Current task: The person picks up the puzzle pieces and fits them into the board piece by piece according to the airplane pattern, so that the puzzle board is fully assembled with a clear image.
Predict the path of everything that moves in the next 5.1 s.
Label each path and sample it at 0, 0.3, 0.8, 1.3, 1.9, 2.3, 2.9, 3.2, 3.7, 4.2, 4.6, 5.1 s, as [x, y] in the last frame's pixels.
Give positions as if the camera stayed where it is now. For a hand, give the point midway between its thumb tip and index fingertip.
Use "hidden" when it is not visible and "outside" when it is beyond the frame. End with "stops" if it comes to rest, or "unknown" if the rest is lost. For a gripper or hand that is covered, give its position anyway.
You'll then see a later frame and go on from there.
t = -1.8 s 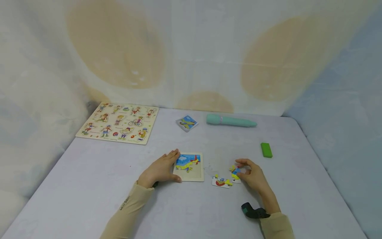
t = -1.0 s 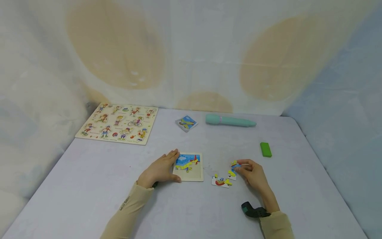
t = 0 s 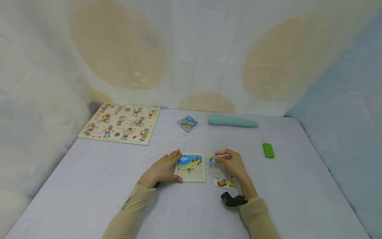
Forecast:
blue and yellow puzzle piece: [213, 159] [205, 162] [199, 163] [199, 165] stops
right hand: [216, 156] [210, 158] [205, 159] [204, 160] [202, 161] [202, 162] [201, 163] [200, 163] [199, 162] [198, 163] [200, 161] [213, 164]

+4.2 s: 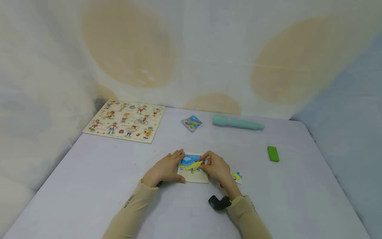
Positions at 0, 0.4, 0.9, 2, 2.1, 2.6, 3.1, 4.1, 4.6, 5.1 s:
white puzzle piece with red airplane nose: [222, 185] [222, 185] [222, 185] [222, 183] [222, 183] [222, 183] [223, 181] [223, 180] [207, 166] [200, 168]
right hand: [201, 163] [203, 162] [216, 165] [222, 183] [222, 183] [223, 181] [223, 178] [223, 177] [210, 164] [201, 165]

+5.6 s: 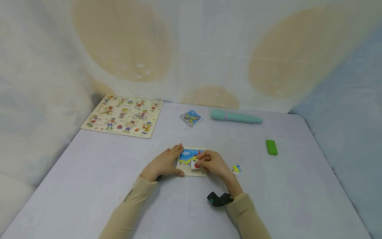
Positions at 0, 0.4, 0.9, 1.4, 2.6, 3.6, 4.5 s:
white puzzle piece with red airplane nose: [196, 164] [193, 164] [188, 166] [186, 167] stops
right hand: [197, 161] [194, 162] [190, 162] [188, 164] [186, 166] [221, 156] [231, 176]

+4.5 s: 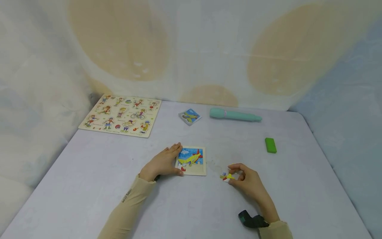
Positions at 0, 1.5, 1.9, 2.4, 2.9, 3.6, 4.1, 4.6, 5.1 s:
puzzle piece with yellow wing and red stripe: [227, 177] [232, 167] [232, 166] [225, 163] [215, 157] [205, 159] [199, 161] [194, 164] [190, 167]
right hand: [230, 175] [234, 165] [234, 165] [229, 162] [219, 157] [210, 158] [204, 160] [198, 163] [195, 165]

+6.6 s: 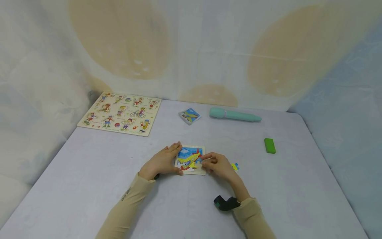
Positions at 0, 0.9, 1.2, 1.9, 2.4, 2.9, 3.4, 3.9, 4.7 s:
white and yellow puzzle piece with blue tab: [235, 167] [235, 167] [234, 169] [234, 170] [233, 169] [236, 160] [232, 160] [229, 153] [213, 157]
right hand: [203, 161] [240, 158] [238, 165] [238, 169] [239, 169] [236, 160] [232, 161] [228, 154] [217, 152]

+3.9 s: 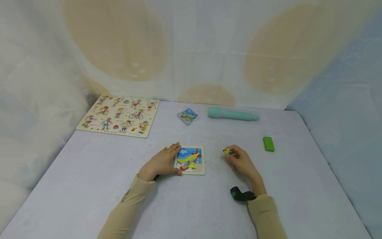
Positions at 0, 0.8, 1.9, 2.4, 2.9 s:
white and yellow puzzle piece with blue tab: [227, 153] [212, 157] [198, 166] stops
right hand: [227, 153] [216, 152] [203, 160] [202, 162] [199, 163]

